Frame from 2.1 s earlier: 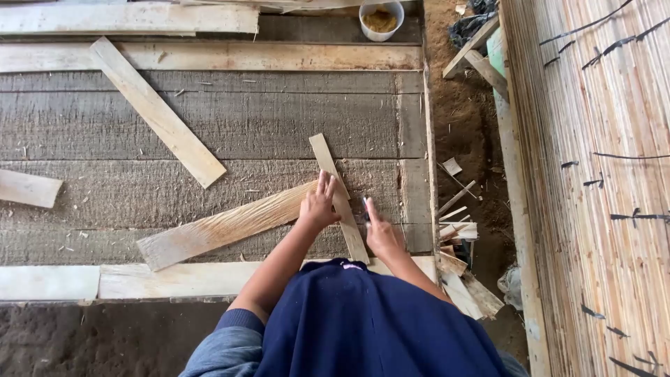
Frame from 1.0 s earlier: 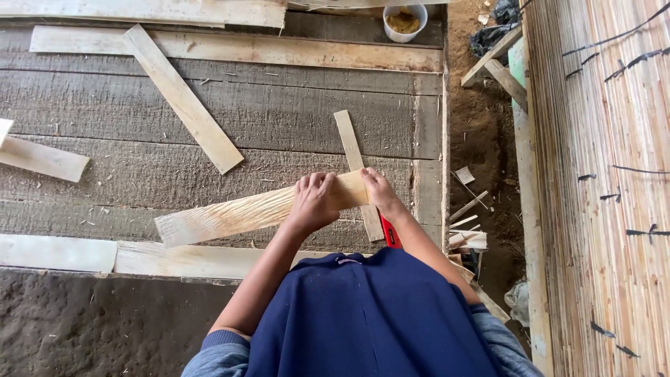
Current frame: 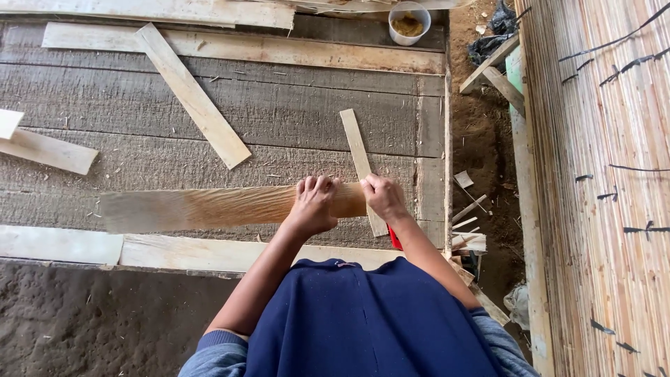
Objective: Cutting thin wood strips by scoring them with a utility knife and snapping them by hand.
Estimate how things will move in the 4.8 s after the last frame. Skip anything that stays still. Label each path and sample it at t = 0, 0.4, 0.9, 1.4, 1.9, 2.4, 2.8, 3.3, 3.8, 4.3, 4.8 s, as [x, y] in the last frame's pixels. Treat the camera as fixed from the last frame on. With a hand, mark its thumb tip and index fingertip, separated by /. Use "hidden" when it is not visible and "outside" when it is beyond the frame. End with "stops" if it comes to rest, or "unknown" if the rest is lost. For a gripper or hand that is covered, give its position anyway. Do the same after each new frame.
wide wood strip with wavy grain: [241, 205] [233, 219] [247, 219] [252, 216] [248, 209] [250, 208] [249, 208] [251, 204] [256, 204] [254, 204] [249, 208]
short narrow wood strip: [362, 171] [362, 171] [362, 171] [362, 171] [362, 171] [362, 171] [362, 171] [362, 171] [371, 152] [365, 297] [322, 187]
red utility knife: [395, 236] [393, 235] [387, 211] [358, 199] [348, 182] [350, 176] [349, 172] [348, 178] [352, 214] stops
left hand: [328, 220]/[336, 184] [319, 214]/[318, 181] [322, 210]/[315, 179] [325, 212]/[328, 194] [320, 199]/[324, 193] [322, 196]/[325, 193] [321, 196]/[324, 193] [322, 193]/[333, 176] [335, 220]/[337, 191] [332, 217]/[335, 188] [346, 219]/[324, 212]
right hand: [360, 182]/[369, 192] [380, 195]/[380, 185] [381, 198]/[381, 196] [353, 194]/[355, 195] [351, 197]/[351, 195] [352, 198]/[353, 198] [352, 199]/[354, 198] [359, 198]/[354, 194] [382, 191]/[385, 182] [350, 244]/[343, 240] [362, 207]/[350, 207]

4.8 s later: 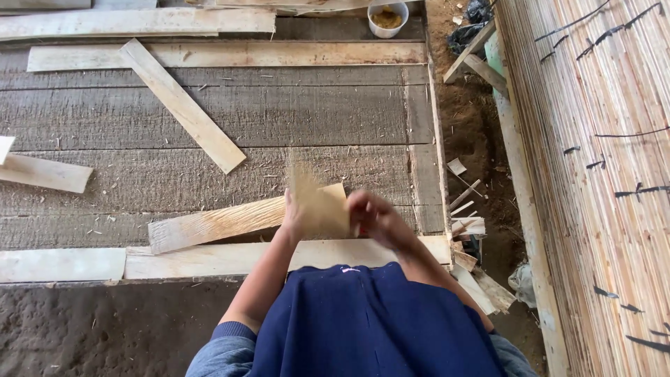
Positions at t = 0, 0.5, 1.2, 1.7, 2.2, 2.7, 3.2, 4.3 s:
wide wood strip with wavy grain: [248, 218] [264, 168] [378, 154] [388, 161] [382, 156] [391, 147] [381, 160] [353, 163]
short narrow wood strip: [312, 199] [354, 171] stops
left hand: [345, 222]/[322, 217] [341, 222]/[354, 191] [379, 214]/[379, 200] [381, 216]/[373, 194] [376, 213]/[369, 194] [395, 211]/[390, 192] [368, 213]/[371, 200] [366, 206]/[354, 187]
right hand: [357, 211]/[346, 211] [353, 225]/[355, 173] [375, 232]/[406, 215] [379, 243]/[403, 219] [387, 251]/[391, 226] [396, 248]/[399, 223] [400, 242]/[400, 217] [408, 236]/[404, 216]

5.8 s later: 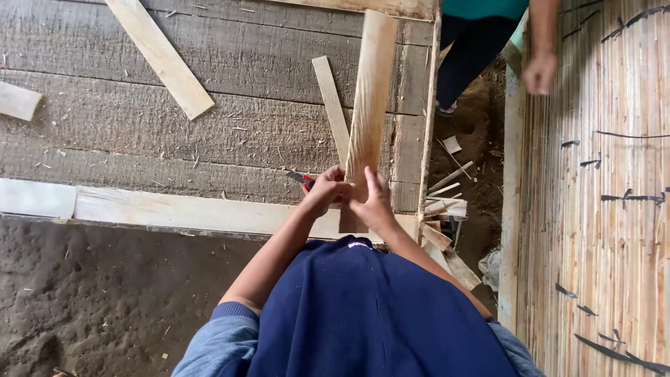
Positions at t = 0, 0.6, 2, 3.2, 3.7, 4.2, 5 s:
wide wood strip with wavy grain: [367, 120] [364, 96] [282, 83] [249, 84] [307, 86] [405, 103] [408, 86]
left hand: [353, 190]/[350, 177] [343, 181]/[347, 175] [322, 132]/[322, 132] [309, 125]/[308, 118] [329, 141]/[325, 131] [337, 180]/[339, 168] [341, 182]/[342, 172]
right hand: [349, 201]/[366, 165] [363, 184]/[379, 157] [332, 180]/[333, 152] [349, 175]/[336, 150] [337, 182]/[355, 147] [386, 163]/[406, 150] [384, 152]/[404, 139]

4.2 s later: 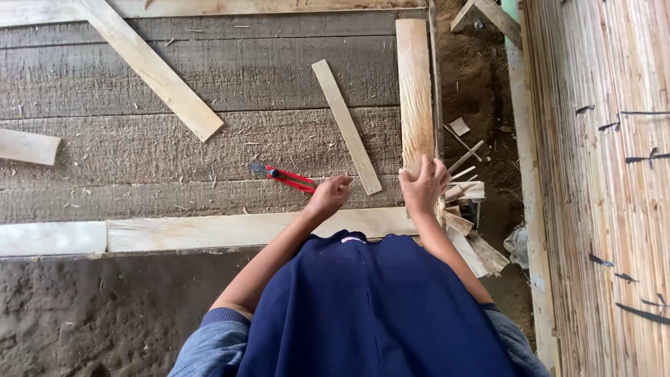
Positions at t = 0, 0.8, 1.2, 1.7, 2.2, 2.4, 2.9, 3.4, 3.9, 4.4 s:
wide wood strip with wavy grain: [417, 113] [418, 93] [407, 103] [399, 104] [398, 96] [434, 103] stops
short narrow wood strip: [347, 127] [347, 127] [347, 127] [347, 127] [347, 127] [347, 127] [350, 119] [125, 181] [48, 169] [26, 171]
red utility knife: [286, 178] [286, 178] [286, 178] [286, 178] [286, 178] [286, 178] [286, 178] [260, 171] [212, 135] [220, 117]
left hand: [352, 193]/[352, 180] [356, 195]/[356, 185] [358, 204]/[363, 193] [363, 207]/[366, 202] [358, 198]/[359, 192] [362, 193]/[364, 186] [355, 191]/[357, 185] [246, 186]/[251, 186] [235, 180]/[241, 179] [234, 183]/[237, 180]
right hand: [401, 171]/[421, 155] [398, 159]/[418, 144] [407, 161]/[411, 146] [374, 180]/[374, 159] [381, 172]/[383, 146] [381, 167]/[380, 152] [387, 162]/[388, 153] [339, 175]/[327, 154] [298, 139]/[297, 128] [291, 128]/[303, 104]

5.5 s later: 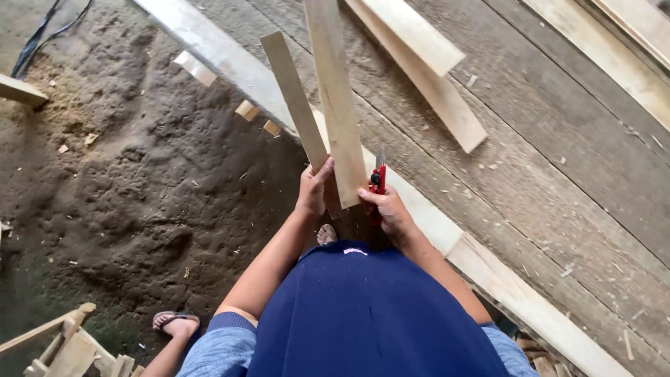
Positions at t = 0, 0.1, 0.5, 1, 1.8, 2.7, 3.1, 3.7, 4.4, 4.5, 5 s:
short narrow wood strip: [303, 124] [278, 124] [239, 122] [186, 84] [181, 24] [176, 1] [170, 1] [315, 92] [352, 118] stops
red utility knife: [378, 182] [348, 185] [260, 153] [174, 70] outside outside outside [351, 122] [430, 123] [430, 121] [439, 73]
medium-length pale wood strip: [334, 94] [300, 98] [233, 95] [194, 24] outside outside outside [329, 130] [348, 136] stops
long smooth cream wood strip: [410, 29] [410, 29] [410, 29] [410, 29] [410, 29] [410, 29] [410, 29] [410, 29] [431, 111] [428, 114] [430, 71]
left hand: [332, 159]/[331, 161] [317, 159]/[314, 162] [286, 164]/[286, 167] [227, 136]/[235, 140] [174, 89]/[180, 84] [167, 87]/[176, 75] [181, 57]/[188, 56] [321, 139]/[326, 127] [343, 161]/[343, 152] [345, 159]/[346, 151] [357, 103]/[380, 75]
right hand: [357, 189]/[366, 186] [341, 190]/[349, 191] [309, 157]/[307, 148] [258, 107]/[265, 106] [203, 19]/[212, 15] [198, 13]/[208, 15] [262, 54]/[261, 47] [367, 163]/[363, 159] [411, 151]/[432, 124] [416, 153]/[428, 128] [415, 118]/[427, 85]

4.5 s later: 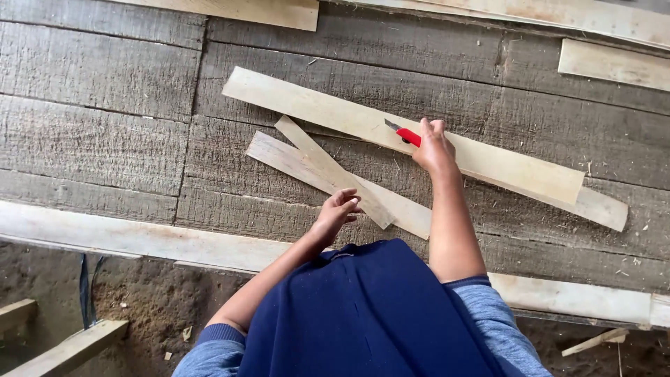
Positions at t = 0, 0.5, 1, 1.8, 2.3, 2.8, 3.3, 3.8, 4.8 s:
red utility knife: [408, 136] [384, 112] [374, 110] [383, 131] [383, 145] [413, 112] [395, 112] [365, 122] [143, 143]
long smooth cream wood strip: [400, 133] [373, 97] [333, 90] [317, 118] [299, 128] [345, 150] [361, 167] stops
long rough-edged wood strip: [500, 183] [500, 183] [500, 183] [500, 183] [500, 183] [491, 122] [463, 127] [328, 132] [64, 167]
left hand: [356, 201]/[354, 190] [339, 144]/[343, 109] [316, 134]/[325, 95] [308, 151]/[316, 110] [305, 155]/[318, 118] [347, 172]/[356, 137] [352, 154]/[340, 131] [236, 136]/[240, 132] [112, 218]/[80, 190]
right hand: [425, 153]/[425, 121] [402, 125]/[395, 88] [404, 124]/[390, 81] [395, 149]/[395, 109] [383, 164]/[388, 125] [429, 130]/[429, 97] [410, 128]/[408, 90] [374, 134]/[365, 106] [123, 154]/[133, 140]

